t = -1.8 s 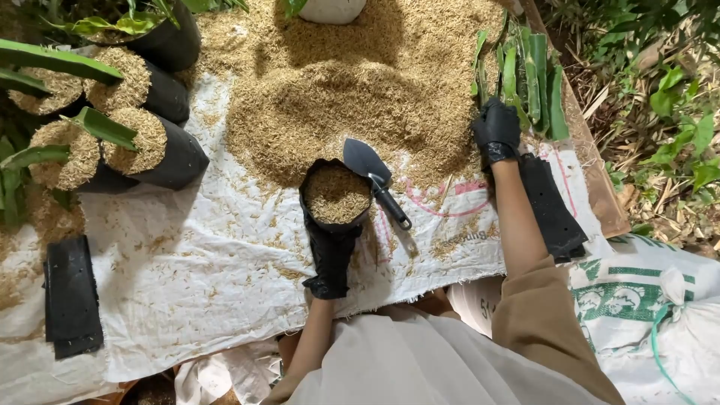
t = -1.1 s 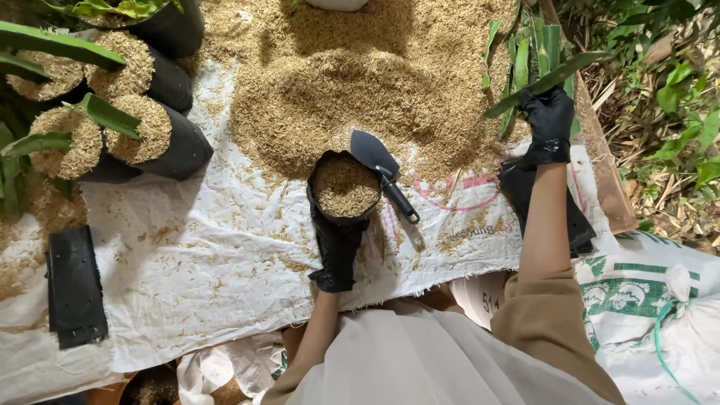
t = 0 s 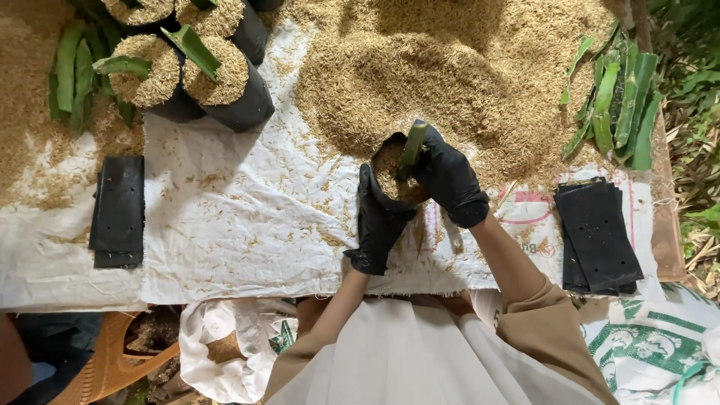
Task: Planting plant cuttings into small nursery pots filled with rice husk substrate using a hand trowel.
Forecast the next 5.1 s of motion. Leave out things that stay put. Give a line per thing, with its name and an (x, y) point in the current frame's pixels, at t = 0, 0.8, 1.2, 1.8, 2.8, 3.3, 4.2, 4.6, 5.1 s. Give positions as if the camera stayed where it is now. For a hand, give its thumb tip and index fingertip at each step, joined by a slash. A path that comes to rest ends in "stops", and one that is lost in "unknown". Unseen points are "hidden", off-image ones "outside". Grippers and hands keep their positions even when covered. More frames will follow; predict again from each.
black hand trowel: (441, 167) (441, 167) (441, 167) (441, 167) (441, 162) (465, 172) (463, 115) (463, 154) (457, 164)
green cactus cutting: (412, 149) (452, 134) (460, 132) (410, 175) (398, 163) (409, 160) (410, 164) (406, 162) (403, 161)
left hand: (416, 206)/(358, 166) (415, 209)/(357, 167) (416, 210)/(358, 168) (412, 214)/(355, 169) (401, 165)/(399, 149) (415, 166)/(415, 147) (417, 167)/(418, 150) (409, 166)/(410, 149) (403, 167)/(405, 151)
right hand: (405, 161)/(415, 140) (459, 125)/(456, 131) (445, 138)/(455, 133) (403, 180)/(405, 170) (434, 212)/(453, 199) (474, 201)/(479, 186) (477, 139)/(484, 122) (485, 183)/(487, 159) (487, 202)/(480, 176)

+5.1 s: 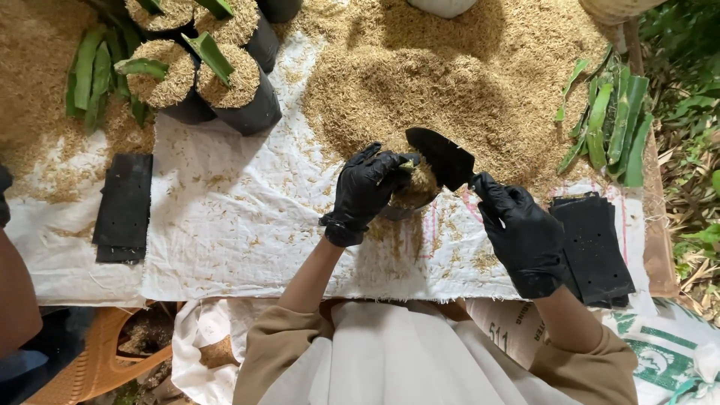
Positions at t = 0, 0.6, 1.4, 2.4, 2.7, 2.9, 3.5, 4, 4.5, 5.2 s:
black hand trowel: (458, 171) (462, 173) (457, 188) (502, 163) (480, 166) (450, 133) (474, 124) (469, 178) (459, 162) (467, 164)
right hand: (486, 208)/(480, 183) (501, 211)/(490, 186) (534, 209)/(479, 181) (522, 197)/(521, 184) (489, 200)/(494, 179) (453, 163)/(458, 148) (488, 157)/(497, 139) (504, 203)/(498, 176) (496, 181)/(483, 160) (506, 189)/(491, 169)

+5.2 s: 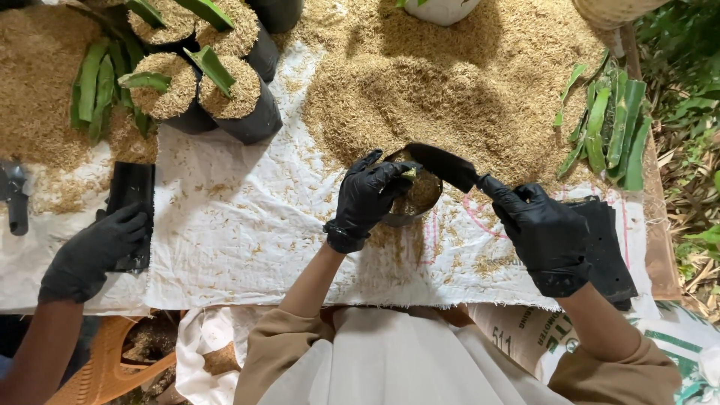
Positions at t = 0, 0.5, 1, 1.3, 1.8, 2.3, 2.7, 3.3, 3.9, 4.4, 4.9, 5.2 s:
black hand trowel: (464, 175) (453, 184) (485, 182) (481, 150) (450, 113) (507, 214) (447, 226) (437, 208) (460, 211) (482, 208) (494, 211) (459, 218)
green cactus cutting: (408, 174) (411, 174) (409, 166) (413, 169) (414, 167) (410, 166) (416, 167) (418, 165) (418, 162) (419, 165) (412, 174) (411, 178)
left hand: (408, 181)/(411, 164) (409, 179)/(412, 162) (416, 177)/(414, 152) (412, 179)/(412, 158) (410, 178)/(412, 155) (416, 167)/(416, 157) (419, 167)/(420, 158) (423, 174)/(421, 156) (419, 167)/(419, 152) (421, 169)/(423, 158) (381, 125)/(414, 130) (387, 145)/(392, 144)
right hand: (505, 195)/(489, 175) (491, 215)/(478, 194) (509, 211)/(511, 193) (489, 171)/(494, 158) (466, 134)/(468, 119) (555, 244)/(547, 214) (492, 253)/(481, 224) (480, 212)/(467, 210) (508, 230)/(492, 207) (531, 229)/(511, 206) (442, 227)/(445, 222) (416, 226)/(426, 215)

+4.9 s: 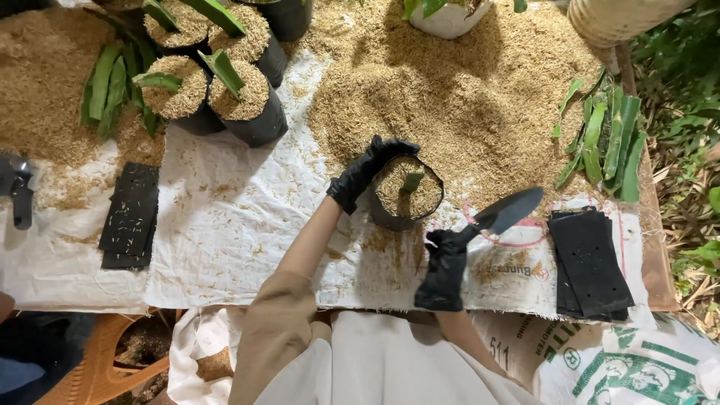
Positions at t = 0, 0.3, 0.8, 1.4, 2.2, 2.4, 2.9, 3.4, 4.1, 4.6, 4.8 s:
black hand trowel: (492, 220) (457, 226) (473, 166) (476, 193) (447, 135) (483, 155) (479, 177) (475, 170) (459, 179) (457, 174) (485, 153)
left hand: (383, 133)/(415, 139) (388, 153)/(393, 152) (365, 203)/(365, 186) (399, 225)/(369, 166) (401, 231)/(393, 183) (406, 224)/(374, 168) (406, 225)/(374, 166) (404, 229)/(376, 171) (403, 227)/(375, 171) (405, 227)/(401, 200) (408, 232)/(376, 167)
right hand: (441, 235)/(444, 230) (415, 233)/(425, 223) (423, 185)/(437, 172) (485, 207)/(490, 206) (464, 144)/(469, 142) (509, 165)/(508, 158) (506, 186)/(509, 171) (510, 167)/(527, 189) (493, 195)/(485, 177) (490, 199)/(483, 180) (483, 187)/(493, 177)

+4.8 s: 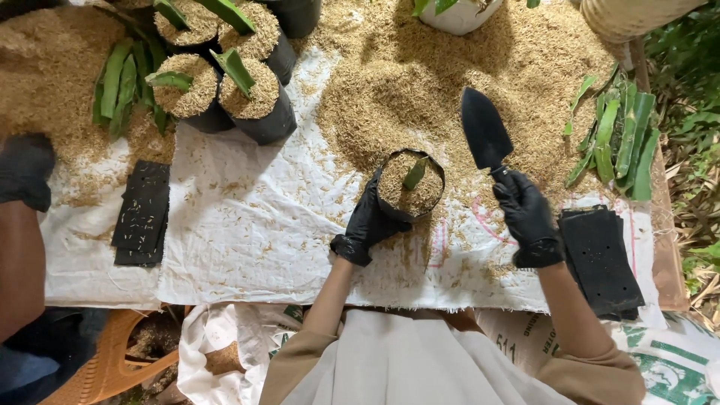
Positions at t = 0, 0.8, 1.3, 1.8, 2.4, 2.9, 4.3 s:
black hand trowel: (492, 150) (453, 165) (432, 119) (473, 123) (464, 219) (431, 220) (482, 182)
right hand: (489, 184)/(500, 173) (461, 194)/(464, 180) (438, 129)/(446, 132) (489, 137)/(494, 131) (497, 236)/(492, 217) (455, 239)/(456, 225) (508, 200)/(509, 180)

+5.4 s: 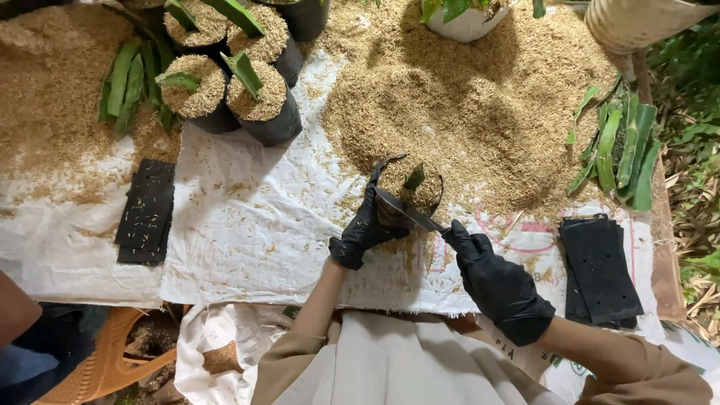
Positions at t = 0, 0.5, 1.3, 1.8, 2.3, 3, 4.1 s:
black hand trowel: (424, 220) (479, 248) (465, 180) (457, 164) (445, 174) (466, 125) (456, 121)
left hand: (409, 231)/(376, 168) (423, 225)/(388, 151) (413, 224)/(386, 150) (412, 225)/(386, 152) (409, 222)/(379, 149) (397, 207)/(381, 188) (360, 191)/(370, 176)
right hand: (463, 257)/(457, 227) (517, 280)/(509, 242) (490, 208)/(489, 180) (484, 193)/(481, 164) (475, 205)/(473, 176) (437, 151)/(437, 148) (460, 144)/(465, 149)

